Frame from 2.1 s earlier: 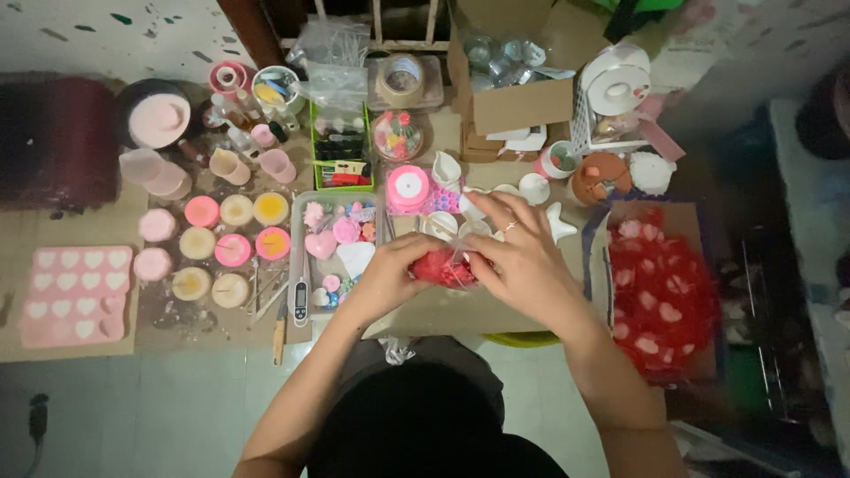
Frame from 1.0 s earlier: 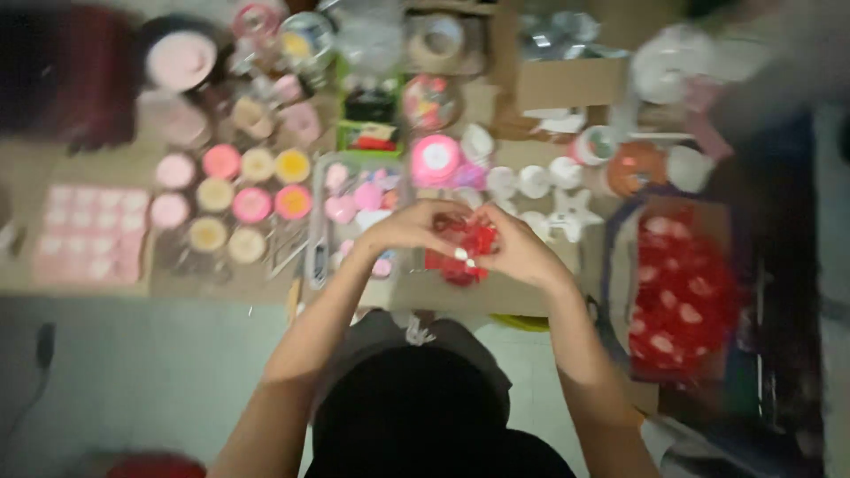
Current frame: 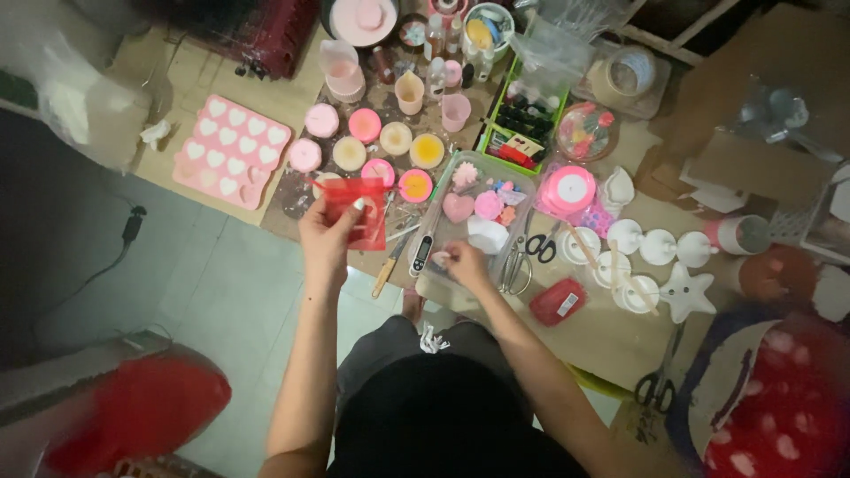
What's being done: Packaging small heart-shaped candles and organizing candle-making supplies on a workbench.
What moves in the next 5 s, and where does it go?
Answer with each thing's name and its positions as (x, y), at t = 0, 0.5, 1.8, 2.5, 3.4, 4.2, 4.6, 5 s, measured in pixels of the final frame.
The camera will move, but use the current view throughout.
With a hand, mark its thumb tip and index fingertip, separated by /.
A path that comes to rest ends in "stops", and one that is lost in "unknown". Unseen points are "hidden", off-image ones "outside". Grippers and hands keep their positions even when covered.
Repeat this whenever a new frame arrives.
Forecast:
red organza drawstring pouch: (356, 212) (516, 263) (643, 321) (625, 319) (633, 346) (641, 372) (646, 358) (661, 331)
small white heart candle: (440, 258) (554, 271) (725, 401) (839, 473) outside (735, 413) (721, 404) (716, 396)
left hand: (356, 204)/(355, 194) (519, 280)/(532, 257) (635, 360)/(650, 336) (620, 332)/(633, 216) (635, 357)/(627, 337) (656, 327)/(662, 342) (657, 310)/(664, 321) (660, 275)/(695, 276)
right hand: (443, 258)/(445, 248) (554, 269)/(567, 246) (701, 356)/(689, 333) (734, 408)/(758, 382) (754, 394)/(790, 380) (694, 354)/(712, 342) (703, 357)/(706, 342) (757, 363)/(754, 340)

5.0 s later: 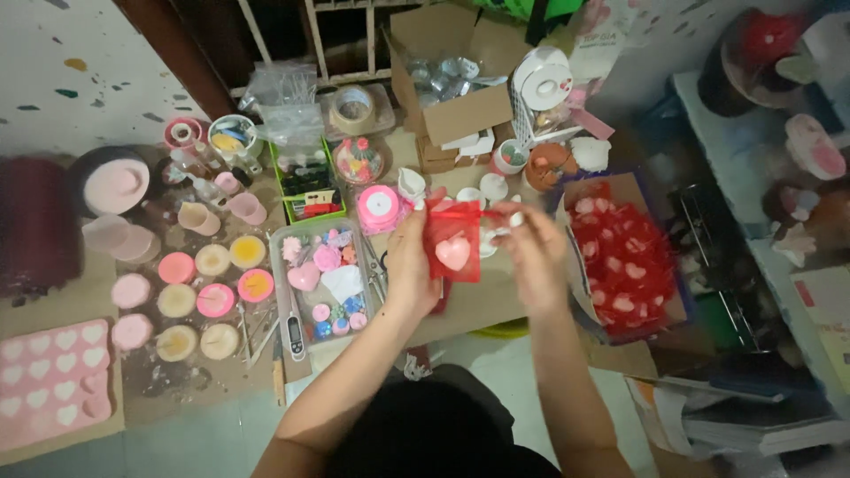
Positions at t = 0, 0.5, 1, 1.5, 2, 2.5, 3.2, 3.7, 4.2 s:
red organza drawstring pouch: (454, 243) (464, 236) (440, 227) (447, 230) (449, 225) (448, 245) stops
small white heart candle: (453, 252) (465, 247) (441, 232) (446, 236) (447, 240) (448, 244) stops
left hand: (423, 208)/(447, 195) (423, 204)/(441, 179) (401, 191)/(429, 181) (423, 201)/(435, 188) (433, 219)/(442, 197) (443, 212)/(454, 203) (447, 214)/(453, 217) stops
right hand: (512, 221)/(501, 209) (511, 210)/(505, 201) (536, 215)/(530, 214) (496, 195)/(488, 188) (443, 211)/(443, 198) (458, 220)/(453, 211) (474, 214)/(470, 205) (466, 222)/(465, 213) (467, 239)/(460, 223)

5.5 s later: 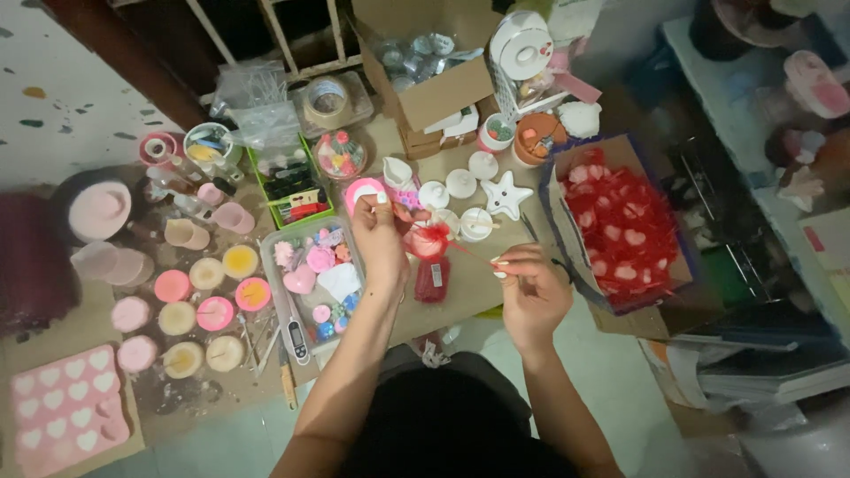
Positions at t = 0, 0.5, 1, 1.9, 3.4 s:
red organza drawstring pouch: (426, 240) (473, 251) (622, 227) hidden hidden
small white heart candle: (425, 244) (472, 256) (616, 229) hidden hidden
plastic packet of red pouches: (432, 279) (432, 279) (432, 279) (432, 279) (579, 176)
left hand: (381, 195)/(390, 203) (442, 219)/(447, 222) (390, 257)/(395, 256) (322, 352)/(315, 349) (320, 342)/(319, 332)
right hand: (495, 263)/(501, 269) (494, 266)/(500, 239) (620, 220)/(652, 211) (490, 236)/(488, 241) (577, 187)/(596, 176)

